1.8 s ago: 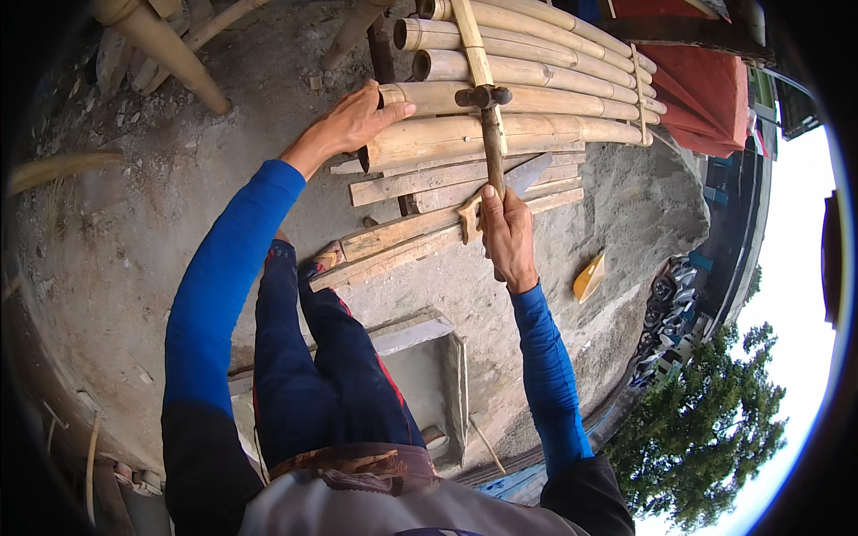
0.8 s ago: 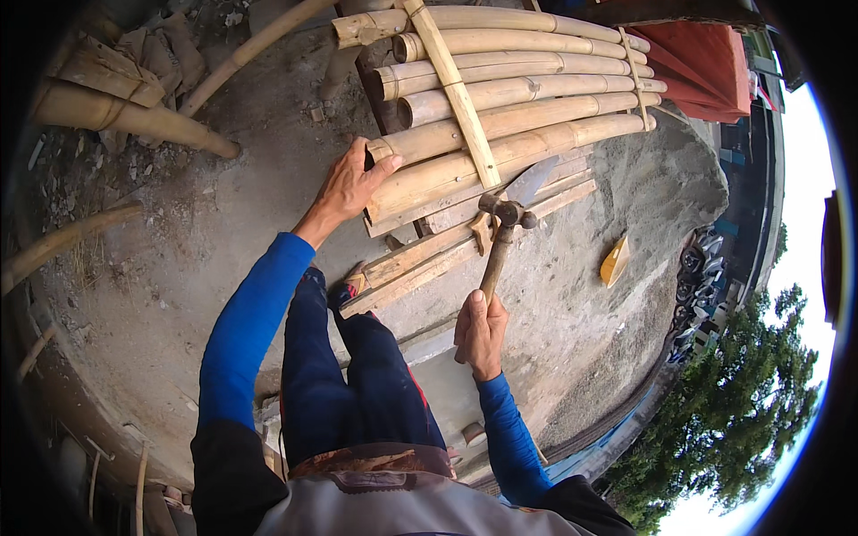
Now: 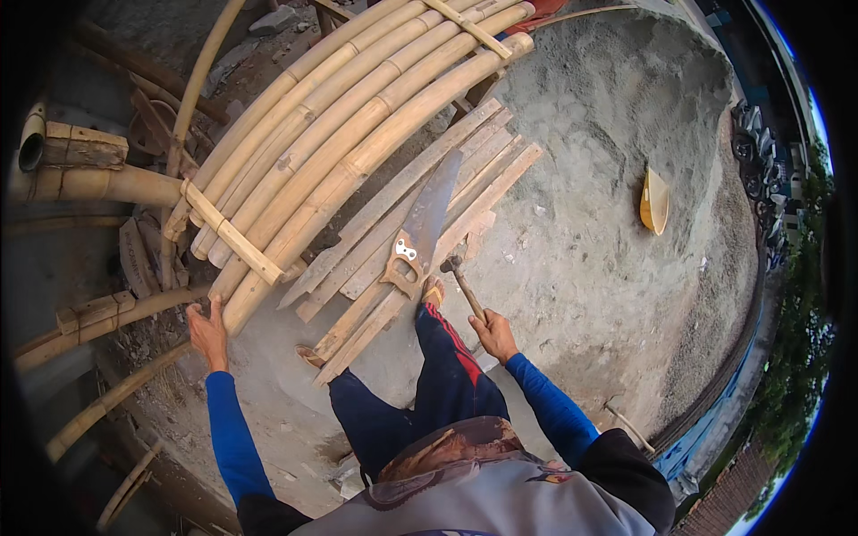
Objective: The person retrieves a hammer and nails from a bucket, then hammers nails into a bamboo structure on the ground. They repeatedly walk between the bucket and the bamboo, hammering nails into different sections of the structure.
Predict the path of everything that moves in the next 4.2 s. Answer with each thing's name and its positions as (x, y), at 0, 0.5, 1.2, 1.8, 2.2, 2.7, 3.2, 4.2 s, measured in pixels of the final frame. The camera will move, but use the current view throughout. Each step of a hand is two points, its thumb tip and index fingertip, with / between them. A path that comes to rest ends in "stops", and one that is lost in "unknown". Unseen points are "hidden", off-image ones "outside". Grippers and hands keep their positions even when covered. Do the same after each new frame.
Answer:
ball-peen hammer with wooden handle: (469, 295) (570, 326) (535, 163) (496, 169) (502, 159) stops
hand saw with wooden handle: (425, 221) (425, 221) (425, 221) (423, 236) (447, 258) (576, 152) (508, 9) (518, 24)
left hand: (212, 298)/(204, 311) (398, 311)/(394, 301) (510, 241)/(504, 230) (407, 292)/(395, 308) (451, 335)/(447, 338) (625, 236)/(630, 259) (542, 65)/(537, 68) (470, 45)/(478, 65)
right hand: (472, 319)/(482, 329) (559, 328)/(557, 336) (553, 181)/(558, 179) (516, 161)/(508, 155) (521, 200)/(516, 192) (696, 250)/(626, 184) (574, 8)/(562, 4) (551, 24)/(553, 19)

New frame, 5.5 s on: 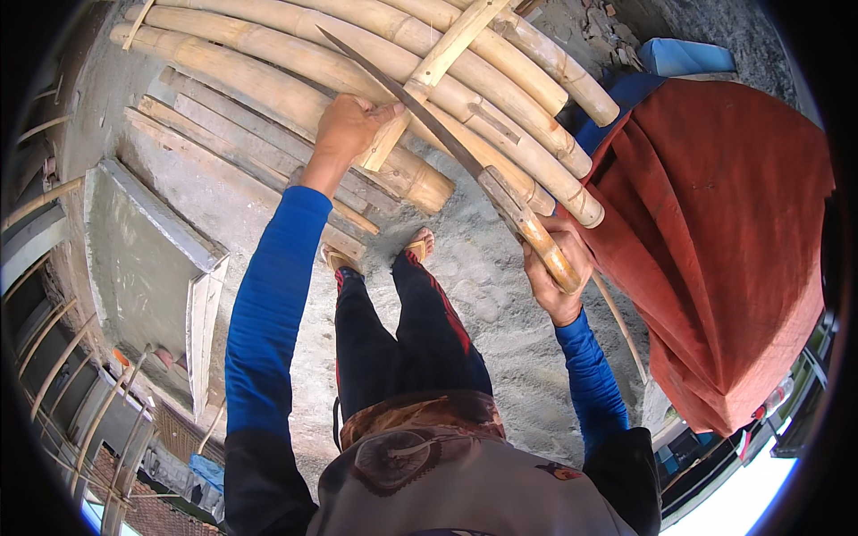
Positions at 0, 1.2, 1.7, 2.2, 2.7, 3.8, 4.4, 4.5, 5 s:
ball-peen hammer with wooden handle: (343, 210) (343, 210) (343, 210) (343, 210) (343, 210) (335, 249) (484, 318) (500, 297) (480, 162)
hand saw with wooden handle: (459, 150) (426, 89) (462, 12) (430, 24) stops
small metal nail: hidden hidden hidden (244, 222) (249, 202) (290, 104) (410, 96) (408, 98) (401, 98)
left hand: (402, 110)/(378, 128) (388, 96)/(379, 118) (279, 209)/(286, 199) (255, 211)/(261, 200) (244, 201)/(254, 191) (329, 131)/(331, 118) (396, 92)/(403, 89) (397, 93)/(404, 90) (412, 98)/(412, 92)
right hand: (520, 231)/(528, 231) (500, 159)/(504, 153) (533, 39)/(528, 37) (281, 239)/(286, 232) (271, 224)/(284, 215) (335, 267)/(345, 250) (464, 347)/(477, 329) (477, 337)/(496, 311) (471, 240)/(499, 194)

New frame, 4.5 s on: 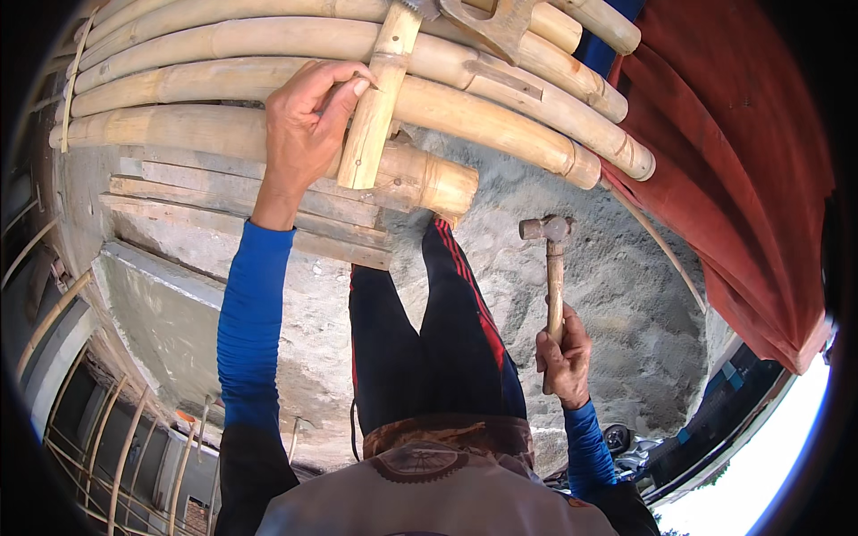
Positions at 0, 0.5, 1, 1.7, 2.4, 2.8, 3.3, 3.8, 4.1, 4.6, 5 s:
ball-peen hammer with wooden handle: (555, 281) (507, 141) (470, 134) (456, 125) (489, 118) (478, 126) (489, 120) (593, 128) (490, 122) (470, 166) (384, 289)
small metal nail: (371, 83) (360, 88) (355, 91) (354, 88) (363, 87) (354, 99) (354, 99) (354, 99) (354, 99) hidden hidden
left hand: (358, 80)/(366, 72) (380, 80)/(378, 72) (382, 82)/(382, 80) (385, 81)/(382, 79) (388, 90)/(390, 83) (346, 70)/(350, 51) (346, 71)/(355, 56) (334, 75)/(352, 60) (340, 72)/(354, 59) (329, 75)/(344, 67) (378, 257)/(385, 282)
right hand: (541, 336)/(555, 298) (519, 251)/(543, 181) (507, 224)/(511, 155) (515, 226)/(518, 157) (526, 226)/(542, 161) (517, 209)/(528, 146) (527, 203)/(539, 143) (556, 236)/(600, 175) (525, 205)/(532, 149) (500, 254)/(512, 206) (463, 287)/(468, 269)

